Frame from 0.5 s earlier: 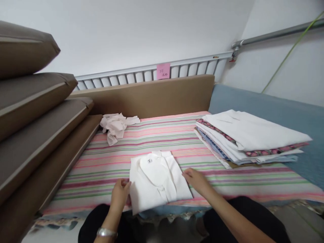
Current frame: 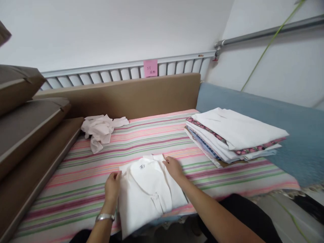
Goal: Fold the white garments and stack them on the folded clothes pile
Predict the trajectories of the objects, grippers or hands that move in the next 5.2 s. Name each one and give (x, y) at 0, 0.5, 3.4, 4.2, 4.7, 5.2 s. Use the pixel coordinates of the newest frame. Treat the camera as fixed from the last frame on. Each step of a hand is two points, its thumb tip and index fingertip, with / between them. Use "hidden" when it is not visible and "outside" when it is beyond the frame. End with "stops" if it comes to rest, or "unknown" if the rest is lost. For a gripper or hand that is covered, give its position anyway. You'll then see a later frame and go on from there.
folded white shirt: (149, 192) (150, 189) (238, 127) (235, 125) (252, 123) (252, 123)
left hand: (120, 172)/(120, 176) (124, 175)/(124, 177) (214, 124)/(209, 123) (208, 120)/(204, 119) (234, 125)/(225, 117) (230, 133)/(221, 125)

